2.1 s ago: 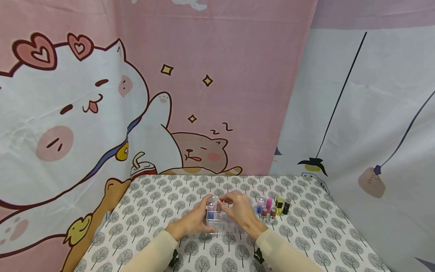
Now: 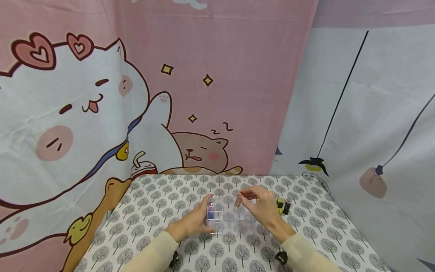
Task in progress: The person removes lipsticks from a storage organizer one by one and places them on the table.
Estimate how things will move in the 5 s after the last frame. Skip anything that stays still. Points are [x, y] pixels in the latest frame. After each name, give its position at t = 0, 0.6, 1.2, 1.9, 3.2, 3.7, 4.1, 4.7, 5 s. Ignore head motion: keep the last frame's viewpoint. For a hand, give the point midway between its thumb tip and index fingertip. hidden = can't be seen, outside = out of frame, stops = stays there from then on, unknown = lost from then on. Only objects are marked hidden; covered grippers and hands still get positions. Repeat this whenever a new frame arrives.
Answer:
tan-brown slim lipstick: [239, 201] [248, 199] [260, 196] [272, 193] [284, 205] [283, 210] [282, 212] stops
right hand: [246, 196] [256, 193] [269, 191] [282, 189] [291, 200] [290, 205] [289, 208] [288, 211] [288, 212]

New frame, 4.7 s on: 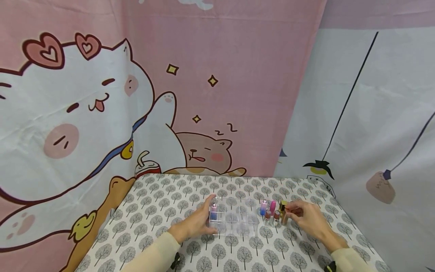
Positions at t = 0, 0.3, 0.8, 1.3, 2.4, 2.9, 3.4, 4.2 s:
right hand: [292, 213] [292, 215] [293, 212] [293, 203] [269, 201] [250, 201] [232, 205] [220, 207]

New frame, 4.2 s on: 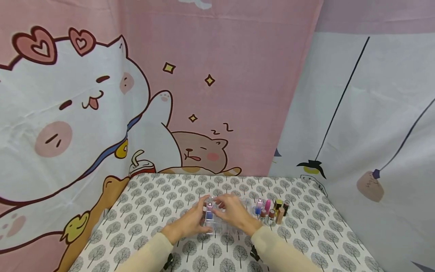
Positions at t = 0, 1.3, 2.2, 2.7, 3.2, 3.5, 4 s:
pink and blue gradient lipstick: [209, 212] [209, 212] [209, 211] [211, 207] [215, 203] [221, 202] [232, 201]
right hand: [216, 206] [214, 208] [214, 206] [216, 204] [221, 200] [226, 198] [237, 198]

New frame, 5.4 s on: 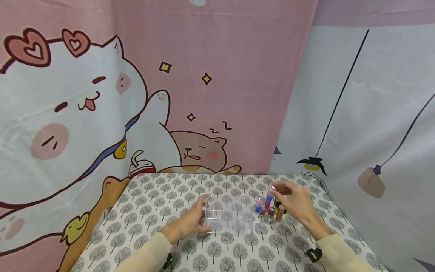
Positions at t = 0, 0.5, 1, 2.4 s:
pink and blue gradient lipstick: [270, 195] [281, 195] [289, 197] [288, 213]
right hand: [277, 190] [288, 190] [294, 192] [295, 209]

